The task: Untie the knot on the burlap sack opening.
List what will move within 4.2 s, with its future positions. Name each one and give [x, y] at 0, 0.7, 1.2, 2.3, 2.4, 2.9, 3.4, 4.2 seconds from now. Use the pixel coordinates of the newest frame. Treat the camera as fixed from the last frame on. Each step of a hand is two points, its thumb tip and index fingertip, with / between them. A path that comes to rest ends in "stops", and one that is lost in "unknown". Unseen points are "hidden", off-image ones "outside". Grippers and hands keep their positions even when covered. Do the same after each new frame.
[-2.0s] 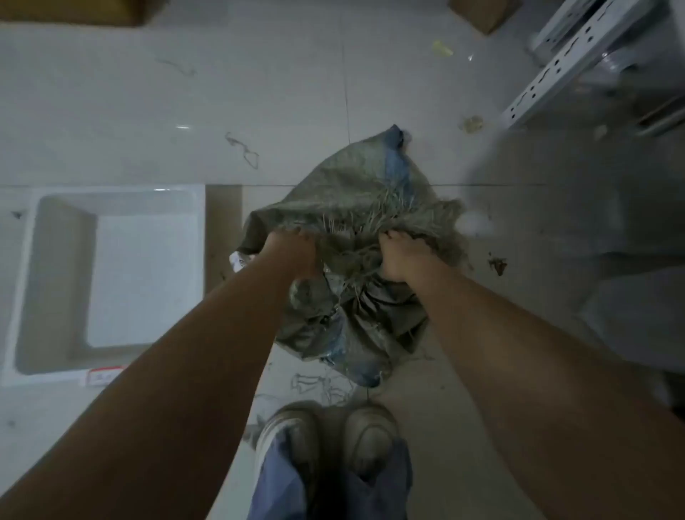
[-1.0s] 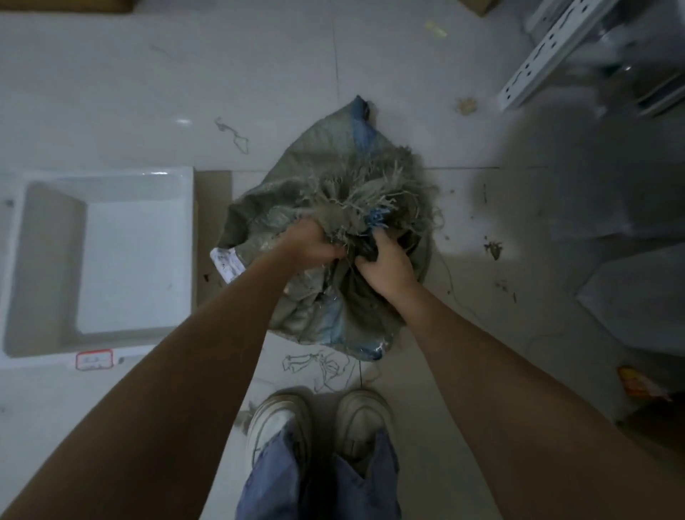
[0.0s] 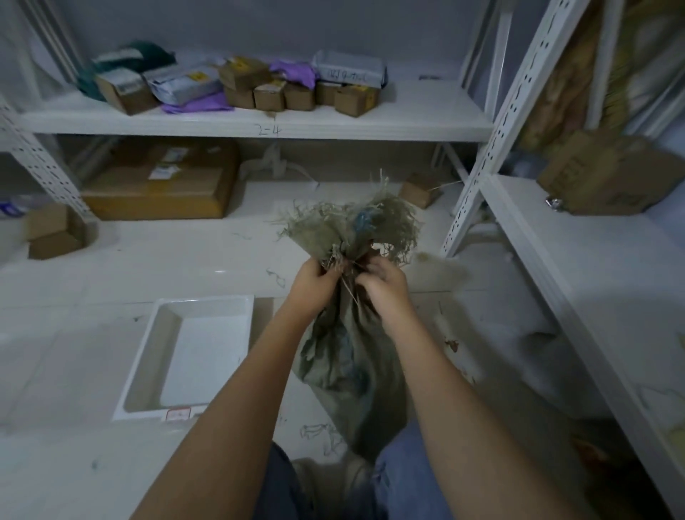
green woven sack: [351, 327] [342, 311] [342, 307] [352, 308] [354, 309] [358, 313] [362, 303] [362, 306]
thin white tie rope: [351, 274] [346, 249] [355, 248] [363, 240] [360, 240] [362, 229] [372, 237] [372, 236]
left hand: [343, 258]/[340, 250] [336, 230]/[343, 250] [351, 242]/[344, 219] [338, 213]/[330, 207] [331, 216]/[321, 211] [334, 207]/[316, 220] [358, 236]/[339, 230] [360, 235]/[367, 231]
right hand: [355, 278]/[350, 261] [342, 260]/[349, 243] [354, 242]/[347, 234] [345, 265]/[344, 241] [343, 269]/[338, 243] [351, 250]/[351, 237] [362, 251]/[374, 236] [364, 233]/[361, 217]

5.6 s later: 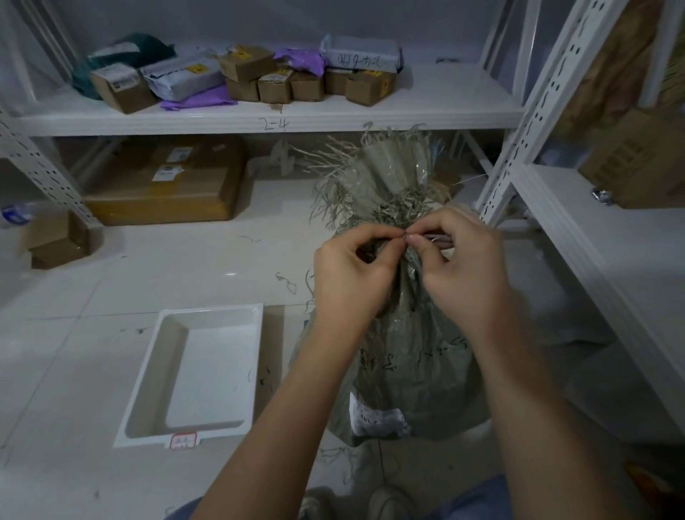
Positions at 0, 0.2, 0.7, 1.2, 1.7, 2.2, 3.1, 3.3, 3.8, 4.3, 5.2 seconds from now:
green woven sack: [398, 327] [409, 322] [412, 318] [411, 309] [408, 315] [414, 314] [411, 321] [409, 316] [408, 316] [410, 316] [396, 332]
thin white tie rope: [412, 236] [412, 235] [413, 237] [411, 231] [413, 237] [418, 238] [411, 241] [408, 236] [410, 241] [411, 235] [407, 253]
left hand: [402, 236]/[407, 231] [402, 237]/[409, 230] [403, 236]/[410, 229] [402, 234]/[404, 226] [399, 239]/[405, 234] [414, 239]/[408, 236] [403, 244]/[398, 244] [394, 238]/[392, 241] [403, 240]/[399, 243] [395, 232]/[392, 239] [392, 249]/[394, 252]
right hand: [413, 233]/[409, 232] [412, 231]/[408, 230] [408, 235]/[404, 229] [415, 229]/[411, 226] [410, 234]/[406, 232] [411, 237]/[407, 231] [411, 241]/[405, 233] [421, 235]/[413, 229] [412, 245]/[409, 234] [426, 238]/[424, 233] [386, 254]/[413, 232]

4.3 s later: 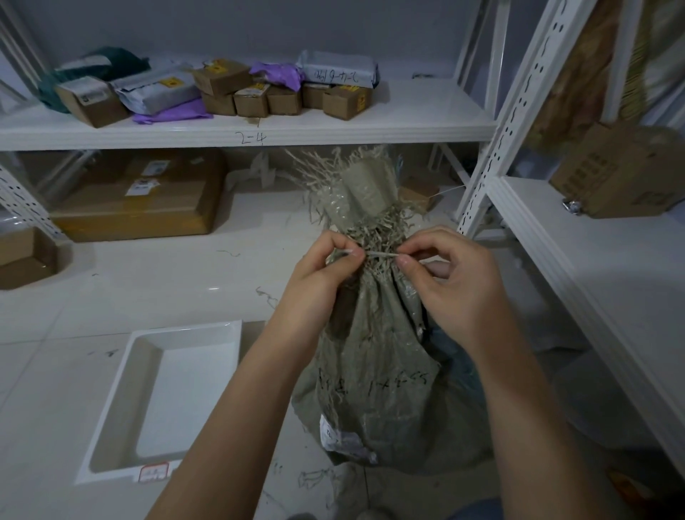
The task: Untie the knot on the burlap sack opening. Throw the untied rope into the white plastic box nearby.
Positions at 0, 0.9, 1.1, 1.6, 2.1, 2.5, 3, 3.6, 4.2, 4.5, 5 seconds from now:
green woven sack: [377, 341] [365, 353] [354, 359] [346, 432] [349, 434] [344, 401] stops
thin white tie rope: [380, 254] [378, 271] [350, 281] [336, 376] [311, 368] [286, 356] [218, 353] [189, 406] [219, 388] stops
left hand: [364, 250]/[360, 259] [364, 266]/[365, 270] [347, 275]/[346, 281] [336, 376]/[336, 381] [311, 367]/[313, 369] [274, 331]/[282, 341] [207, 349]/[211, 347] [185, 412]/[189, 409] [178, 437]/[167, 432] [195, 418]/[195, 422] [308, 342]/[300, 340]
right hand: [396, 256]/[393, 252] [358, 272]/[385, 248] [341, 280]/[366, 249] [336, 388]/[349, 362] [341, 397]/[364, 368] [298, 355]/[300, 361] [234, 336]/[247, 315] [202, 403]/[200, 404] [197, 418]/[198, 409] [226, 366]/[229, 361] [386, 325]/[396, 325]

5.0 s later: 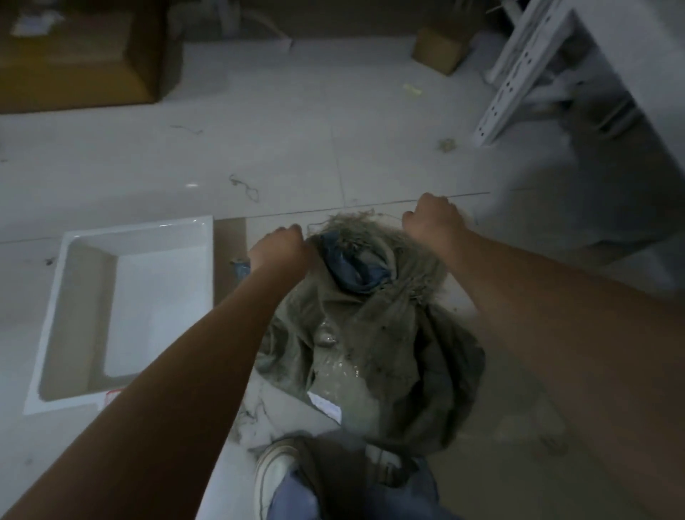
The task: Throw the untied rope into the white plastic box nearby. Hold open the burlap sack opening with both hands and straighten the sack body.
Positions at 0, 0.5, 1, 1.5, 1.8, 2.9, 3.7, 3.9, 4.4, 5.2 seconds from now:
green woven sack: [366, 332] [377, 336] [393, 328] [552, 318] [523, 256] [425, 256] [382, 255] [376, 254] [399, 269] [432, 291]
left hand: [304, 239]/[292, 237] [390, 271]/[370, 278] [378, 204]/[367, 238] outside [456, 119]/[423, 132] [367, 91]/[355, 159] [254, 123]/[255, 141] [206, 138]/[223, 144] [436, 135]/[352, 254] [434, 150]/[394, 145]
right hand: [410, 214]/[421, 214] [406, 257]/[417, 266] [425, 196]/[398, 225] outside [454, 89]/[440, 146] [489, 147]/[501, 140] [476, 135]/[466, 151] [502, 125]/[494, 137] [479, 117]/[454, 136] [451, 136]/[447, 144]

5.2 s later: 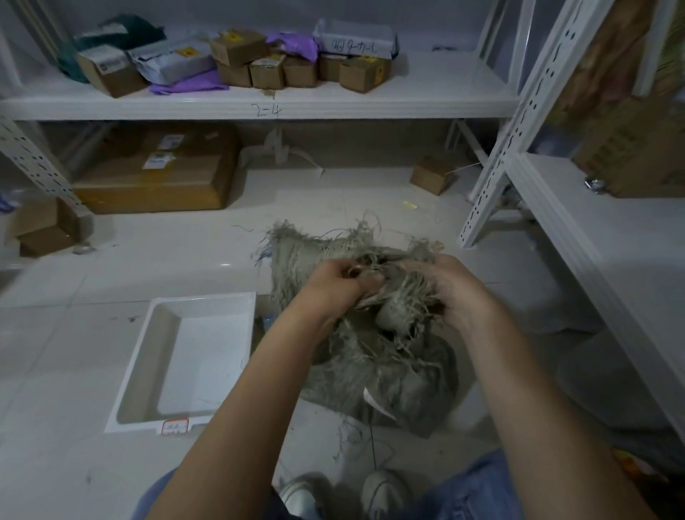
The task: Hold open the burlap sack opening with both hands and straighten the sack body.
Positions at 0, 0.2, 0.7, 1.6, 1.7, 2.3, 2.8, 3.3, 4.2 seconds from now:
green woven sack: [369, 332] [374, 325] [373, 323] [378, 395] [374, 392] [365, 384] [378, 380] [379, 347] [354, 376]
left hand: [382, 274]/[369, 267] [347, 258]/[350, 263] [258, 242]/[271, 252] [343, 314]/[347, 307] [333, 311]/[341, 317] [243, 341]/[240, 342] [366, 351]/[354, 301] [285, 291]/[290, 302] [306, 333]/[313, 337]
right hand: [394, 266]/[392, 269] [430, 246]/[424, 247] [496, 259]/[472, 253] [417, 320]/[452, 320] [398, 351]/[435, 338] [459, 332]/[446, 327] [434, 283]/[433, 290] [455, 276]/[458, 292] [355, 381]/[349, 371]

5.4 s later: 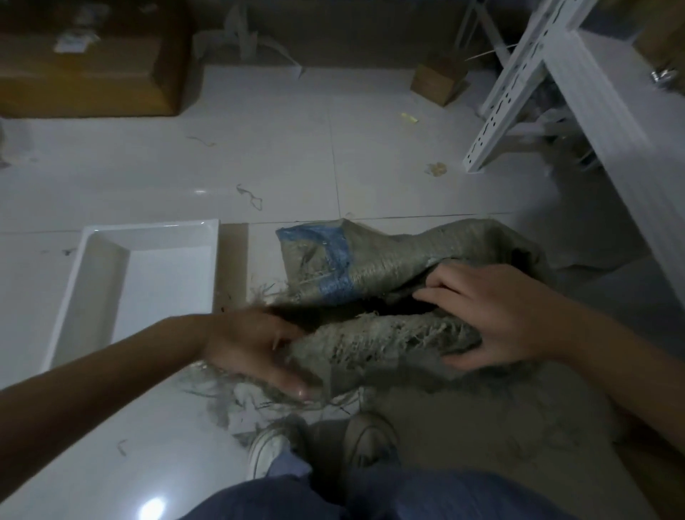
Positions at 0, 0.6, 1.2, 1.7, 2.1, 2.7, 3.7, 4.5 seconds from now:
green woven sack: [375, 311] [375, 275] [378, 320] [362, 308] [357, 314] [370, 335] [338, 337] [333, 347]
left hand: [315, 389]/[322, 354] [322, 322]/[333, 283] [321, 306]/[340, 251] [263, 307]/[293, 264] [275, 288]/[254, 240] [257, 254]/[262, 266] [314, 254]/[313, 248] [289, 270]/[285, 292]
right hand: [440, 356]/[420, 298] [474, 242]/[475, 220] [437, 380]/[443, 333] [447, 284]/[466, 258] [453, 277]/[461, 282] [469, 263]/[460, 275] [440, 332]/[463, 307] [446, 277]/[440, 289]

